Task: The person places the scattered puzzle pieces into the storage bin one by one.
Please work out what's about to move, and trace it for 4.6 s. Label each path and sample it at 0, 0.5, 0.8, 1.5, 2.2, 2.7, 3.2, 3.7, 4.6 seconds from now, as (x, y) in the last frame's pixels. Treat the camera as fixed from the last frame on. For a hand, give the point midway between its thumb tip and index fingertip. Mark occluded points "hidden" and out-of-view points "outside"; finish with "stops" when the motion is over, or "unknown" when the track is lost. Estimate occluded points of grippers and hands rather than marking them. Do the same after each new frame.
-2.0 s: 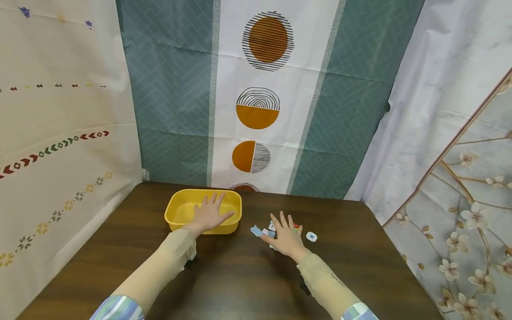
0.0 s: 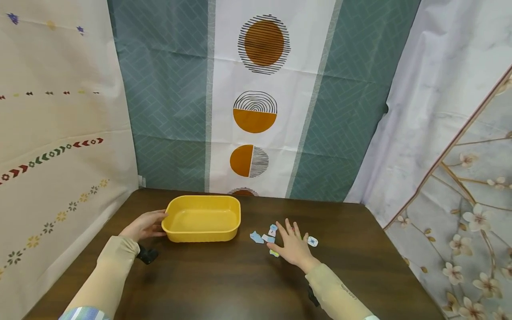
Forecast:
white round puzzle piece with blue mark: (313, 241) (313, 241) (313, 241) (313, 241) (312, 241) (311, 240) (295, 217) (251, 199) (197, 214)
left hand: (163, 214) (165, 218) (166, 221) (165, 224) (165, 226) (165, 226) (166, 225) (166, 226) (170, 229)

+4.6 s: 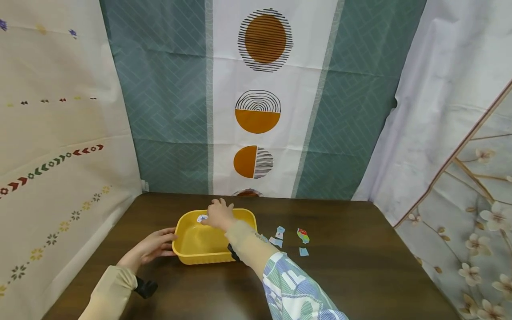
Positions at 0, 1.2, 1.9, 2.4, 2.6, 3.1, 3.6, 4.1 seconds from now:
white round puzzle piece with blue mark: (202, 219) (191, 228) (192, 230) stops
right hand: (202, 224) (190, 230) (192, 231) (190, 229) (190, 227) (206, 210) (238, 198) (276, 205)

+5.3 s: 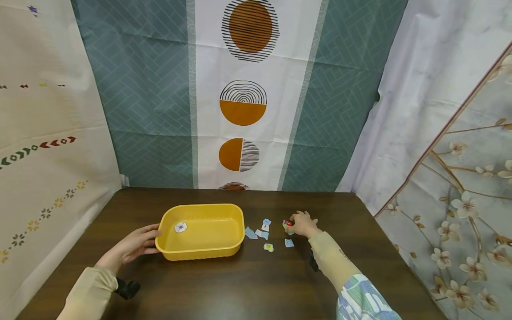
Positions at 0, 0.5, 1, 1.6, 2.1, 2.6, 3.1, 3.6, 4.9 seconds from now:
red and green puzzle piece: (288, 226) (288, 226) (288, 226) (284, 215) (259, 202) (226, 202) (201, 212) (193, 217) (193, 225)
right hand: (286, 226) (287, 229) (287, 230) (282, 221) (259, 207) (225, 208) (201, 220) (193, 224) (193, 227)

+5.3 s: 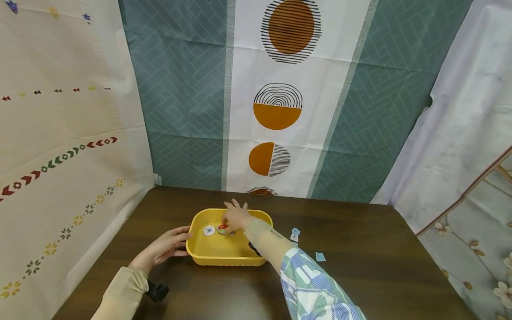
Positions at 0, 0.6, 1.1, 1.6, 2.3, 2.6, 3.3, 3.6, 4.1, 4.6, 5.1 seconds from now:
blue and white puzzle piece with dark mark: (295, 235) (295, 235) (295, 235) (295, 235) (295, 235) (295, 235) (296, 233) (295, 233) (296, 233) (295, 226) (281, 213)
right hand: (221, 231) (221, 227) (225, 218) (254, 205) (290, 218) (294, 227) (294, 234) (293, 235) (292, 236) (291, 228) (277, 214)

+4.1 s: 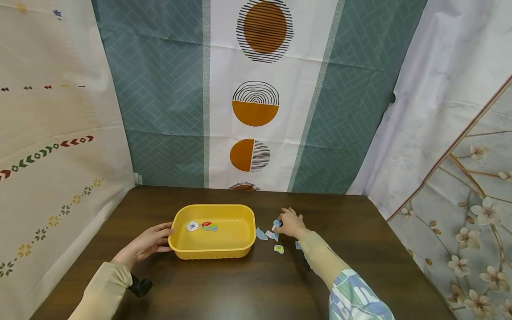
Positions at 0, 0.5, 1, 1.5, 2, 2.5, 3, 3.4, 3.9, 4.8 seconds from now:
blue and white puzzle piece with dark mark: (277, 225) (275, 218) (261, 206) (240, 205) (228, 215) (225, 221) (224, 225) stops
right hand: (273, 228) (272, 221) (258, 208) (237, 207) (225, 216) (222, 223) (221, 226) (221, 227) (221, 226) (241, 202)

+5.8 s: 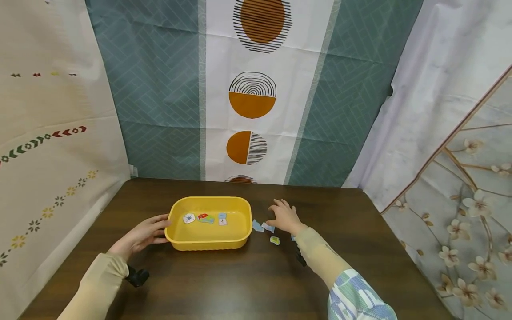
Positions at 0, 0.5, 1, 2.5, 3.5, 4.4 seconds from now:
oblong blue and white puzzle piece: (268, 228) (268, 228) (268, 227) (265, 207) (235, 209) (233, 216)
right hand: (265, 217) (268, 227) (268, 231) (267, 211) (236, 212) (234, 220)

